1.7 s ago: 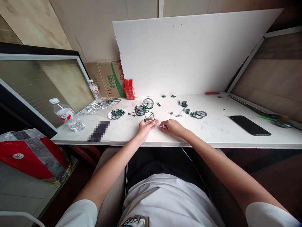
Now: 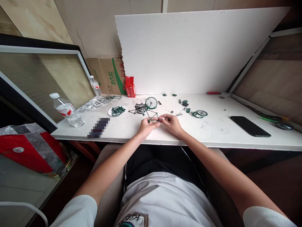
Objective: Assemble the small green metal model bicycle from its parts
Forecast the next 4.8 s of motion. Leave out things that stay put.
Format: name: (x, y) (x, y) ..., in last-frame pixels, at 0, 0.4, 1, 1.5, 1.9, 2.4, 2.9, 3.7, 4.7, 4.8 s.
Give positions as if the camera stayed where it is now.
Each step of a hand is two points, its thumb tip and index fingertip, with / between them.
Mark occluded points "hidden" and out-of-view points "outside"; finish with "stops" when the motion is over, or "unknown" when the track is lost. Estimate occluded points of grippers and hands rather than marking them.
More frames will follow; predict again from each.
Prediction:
small thin screwdriver: (165, 119) (165, 119) (166, 119) (165, 119) (167, 118) (167, 118) (167, 118) (164, 115) (157, 119) (157, 119)
left hand: (162, 124)/(158, 120) (162, 124)/(154, 119) (162, 125)/(158, 119) (162, 125)/(158, 118) (161, 123)/(158, 119) (161, 123)/(158, 119) (163, 125)/(159, 119) (156, 121)/(154, 116) stops

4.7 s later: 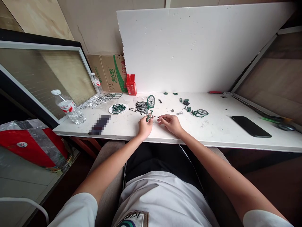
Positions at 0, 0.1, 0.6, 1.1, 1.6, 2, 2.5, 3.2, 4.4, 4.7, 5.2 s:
green model bicycle frame with one wheel: (150, 109) (151, 109) (151, 109) (152, 110) (151, 110) (147, 111) (144, 111) stops

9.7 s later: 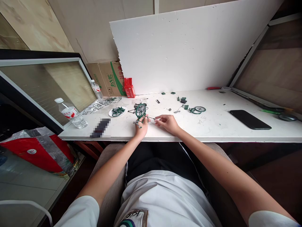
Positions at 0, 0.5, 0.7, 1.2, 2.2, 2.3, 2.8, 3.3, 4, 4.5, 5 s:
small thin screwdriver: (154, 119) (154, 120) (154, 120) (155, 119) (155, 119) (155, 119) (154, 120) (155, 119) (164, 114) (163, 115) (162, 116)
right hand: (155, 121)/(155, 119) (155, 121)/(155, 123) (155, 120)/(155, 123) (154, 121)/(156, 121) (156, 122)/(155, 118) (156, 122)/(156, 118) (156, 120)/(156, 120) (156, 121)/(156, 120) (158, 117)/(162, 119) stops

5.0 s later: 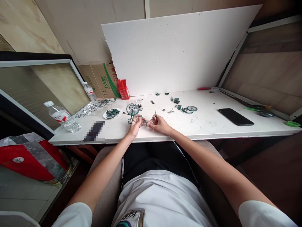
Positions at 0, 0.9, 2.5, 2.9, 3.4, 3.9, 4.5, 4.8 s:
small thin screwdriver: (156, 116) (157, 115) (154, 114) (149, 118) (148, 118) (147, 119) stops
left hand: (142, 116)/(141, 117) (148, 121)/(144, 118) (145, 121)/(142, 119) (143, 120)/(142, 118) stops
right hand: (147, 125)/(155, 120) (148, 124)/(156, 120) (153, 115)/(150, 116) (150, 117)/(150, 120) (150, 118)/(149, 117) (149, 120)/(149, 117) (148, 121)/(149, 120) (148, 121)/(149, 121)

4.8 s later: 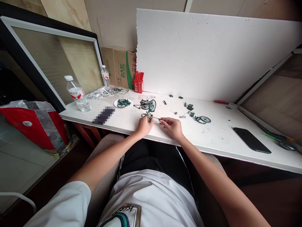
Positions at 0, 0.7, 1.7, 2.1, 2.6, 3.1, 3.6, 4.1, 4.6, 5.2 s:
right hand: (160, 120)/(160, 120) (159, 122)/(159, 120) (161, 120)/(162, 126) (160, 122)/(161, 122) (160, 121)/(161, 124) (160, 121)/(161, 122) (160, 122)/(160, 122) (160, 122)/(158, 125) (160, 123)/(160, 120) (159, 123)/(159, 120)

